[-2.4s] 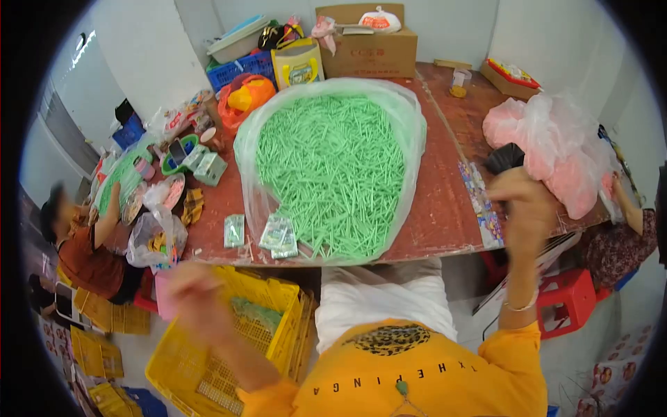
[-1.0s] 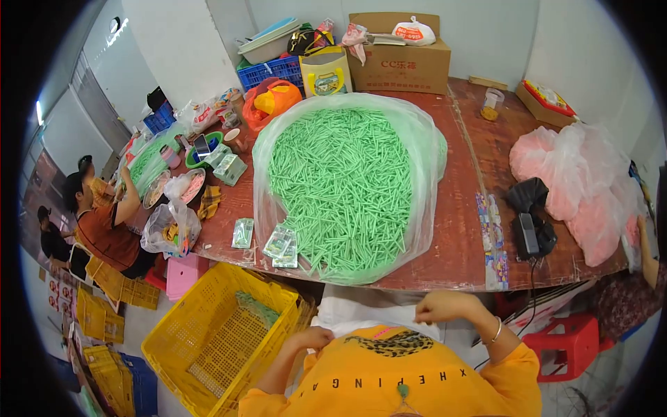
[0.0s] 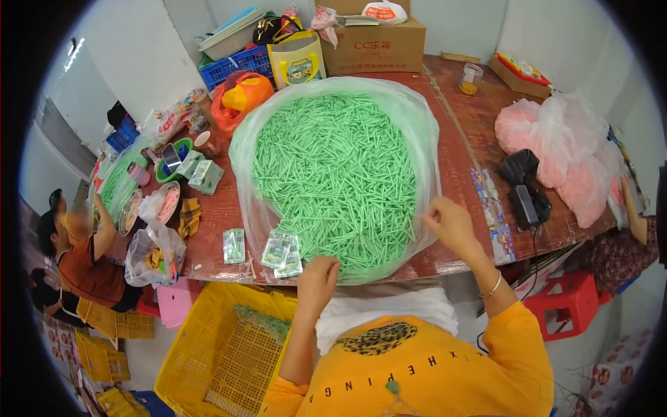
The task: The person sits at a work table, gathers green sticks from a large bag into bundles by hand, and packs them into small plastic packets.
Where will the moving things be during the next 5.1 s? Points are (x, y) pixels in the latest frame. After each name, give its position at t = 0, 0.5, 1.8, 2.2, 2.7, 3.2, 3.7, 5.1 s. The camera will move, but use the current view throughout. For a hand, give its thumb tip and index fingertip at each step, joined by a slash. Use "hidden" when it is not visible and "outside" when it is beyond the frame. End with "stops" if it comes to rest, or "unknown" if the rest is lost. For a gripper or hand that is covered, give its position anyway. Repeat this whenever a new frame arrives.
left hand: (340, 267)/(336, 264) (348, 217)/(346, 201) (344, 248)/(342, 241) (342, 233)/(340, 226) (374, 295)/(371, 290) (346, 262)/(340, 254) (308, 184)/(298, 165) (357, 272)/(354, 267)
right hand: (422, 218)/(437, 217) (435, 196)/(445, 193) (366, 220)/(382, 203) (371, 208)/(383, 197) (377, 229)/(391, 216) (406, 209)/(418, 201) (409, 164)/(440, 142) (445, 229)/(450, 236)

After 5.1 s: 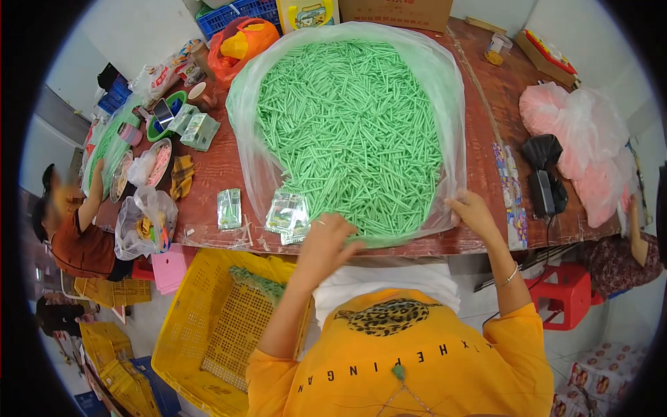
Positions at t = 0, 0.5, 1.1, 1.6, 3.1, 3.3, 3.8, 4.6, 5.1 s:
large clear plastic bag of green sticks: (348, 136) (347, 134) (347, 141) (336, 142) stops
left hand: (356, 240)/(353, 235) (365, 251)/(363, 244) (309, 330)/(302, 326) (329, 338)/(324, 335) (314, 213)/(307, 198) (332, 205)/(327, 191) (339, 194)/(335, 180) (331, 182)/(330, 173) (338, 170)/(337, 163)
right hand: (449, 201)/(453, 209) (451, 217)/(463, 213) (448, 200)/(455, 202) (418, 211)/(424, 205) (377, 165)/(379, 151) (376, 164)/(373, 145) (349, 166)/(349, 145) (349, 163)/(366, 148) (349, 166)/(364, 155)

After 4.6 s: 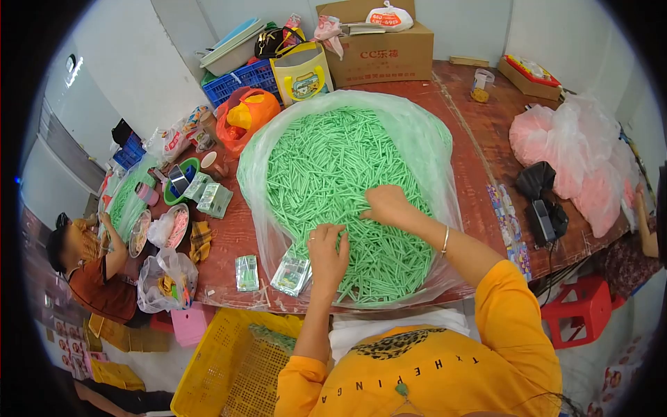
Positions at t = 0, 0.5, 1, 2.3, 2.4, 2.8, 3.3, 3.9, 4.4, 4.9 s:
bundle of green sticks: hidden (369, 208) (387, 186) (380, 200) (377, 205) (397, 201) (387, 219) (399, 237) (410, 224) (408, 239)
left hand: (345, 237)/(343, 229) (350, 225)/(348, 218) (343, 222)/(340, 214) (356, 197)/(355, 190) (369, 201)/(369, 196) (348, 211)/(337, 191) (376, 233)/(367, 202) (390, 240)/(389, 237) (377, 244)/(372, 222) (357, 266)/(357, 256)
right hand: (361, 217)/(376, 201) (361, 220)/(375, 207) (377, 171)/(377, 182) (368, 201)/(362, 205) (365, 208)/(360, 211) (384, 189)/(383, 204) (372, 216)/(371, 215) (405, 213)/(378, 219) (385, 220)/(395, 234) (392, 232)/(388, 257)

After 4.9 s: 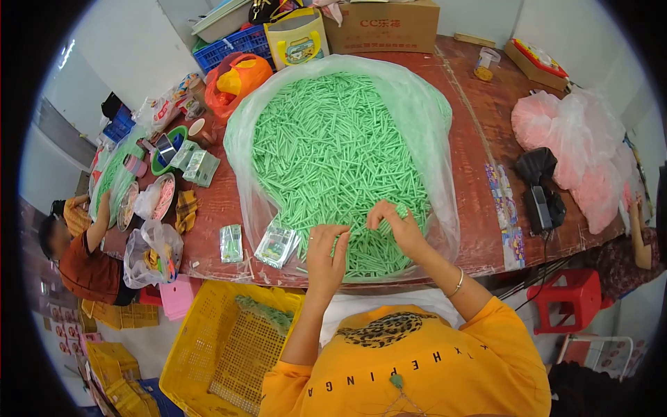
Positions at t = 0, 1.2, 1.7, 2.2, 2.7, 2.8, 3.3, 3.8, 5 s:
bundle of green sticks: (400, 212) (405, 227) (400, 206) (388, 207) (402, 196) (402, 193) (371, 209) (372, 215) (385, 202)
small plastic packet: (276, 244) (289, 240) (289, 239) (355, 222) (356, 221) (355, 223) (365, 223) (369, 221) (385, 201)
left hand: (347, 237)/(348, 226) (283, 242)/(272, 240) (274, 232)/(273, 229) (355, 219)/(350, 221) (346, 218)/(346, 219) (348, 220)/(347, 222) (355, 222)/(358, 217) (358, 215)/(360, 208) (353, 212)/(343, 190)
right hand: (384, 203)/(379, 229) (387, 223)/(389, 231) (375, 210)/(378, 209) (367, 216)/(376, 212) (383, 191)/(373, 205) (404, 165)/(379, 186) (374, 174)/(346, 196) (373, 177)/(353, 179) (390, 200)/(399, 195)

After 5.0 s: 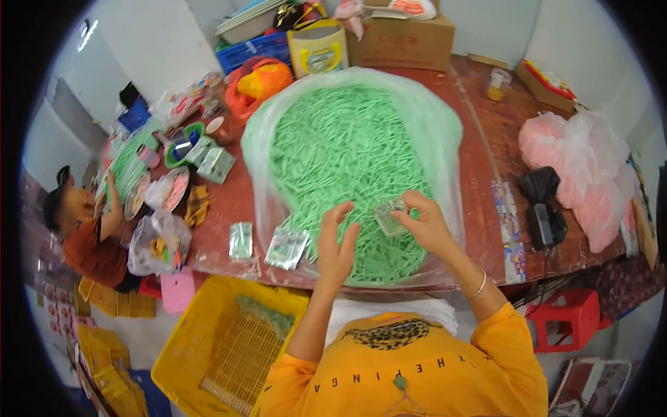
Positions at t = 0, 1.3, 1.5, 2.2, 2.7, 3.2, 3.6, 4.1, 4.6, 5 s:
bundle of green sticks: (391, 218) (248, 238) stops
small plastic packet: (391, 217) (248, 237) stops
bundle of green sticks: hidden hidden hidden (377, 169) (382, 162) (377, 171) (392, 169) (387, 183) (384, 158) (401, 164)
left hand: (359, 226)/(351, 204) (363, 230)/(365, 221) (367, 225)/(368, 217) (361, 216)/(362, 210) (355, 211)/(356, 204) (358, 214)/(360, 207) (352, 206)/(353, 200) (356, 217)/(359, 212) (355, 202)/(356, 197) (365, 202)/(366, 194)
right hand: (396, 217)/(405, 213) (386, 174)/(389, 158) (376, 179)/(382, 165) (373, 175)/(380, 164) (375, 170)/(387, 155) (373, 185)/(385, 175) (378, 170)/(387, 161) (381, 203)/(393, 185) (376, 162)/(375, 164) (386, 152)/(388, 167)

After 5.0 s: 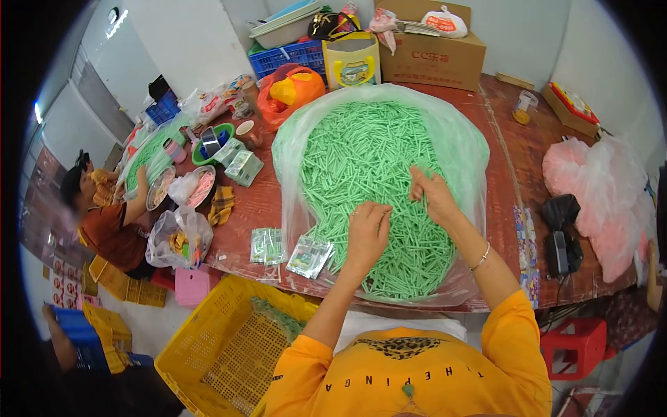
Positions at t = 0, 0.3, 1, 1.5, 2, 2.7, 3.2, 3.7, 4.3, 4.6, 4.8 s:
bundle of green sticks: (425, 181) (420, 183) (405, 197) (405, 234) (414, 233) (414, 259) (413, 243) (409, 239) (416, 218) (421, 228) (432, 220)
small plastic packet: (310, 256) (310, 256) (310, 256) (310, 256) (310, 256) (312, 252) (317, 250) (383, 246) (387, 232) (391, 242) (398, 239)
left hand: (387, 216)/(389, 209) (385, 209)/(386, 200) (387, 201)/(382, 175) (399, 231)/(398, 225) (371, 214)/(369, 208) (303, 242)/(293, 241) (311, 245)/(304, 246) (377, 243)/(368, 242) (351, 216)/(345, 206) (388, 234)/(381, 235) (387, 236)/(385, 236)
right hand: (412, 168)/(412, 183) (423, 161)/(417, 185) (392, 198)/(386, 195) (416, 209)/(386, 212) (416, 211)/(402, 229) (396, 253)/(398, 261) (381, 244)/(389, 241) (390, 245)/(399, 241) (399, 225)/(408, 222) (401, 231)/(406, 229) (413, 217)/(408, 227)

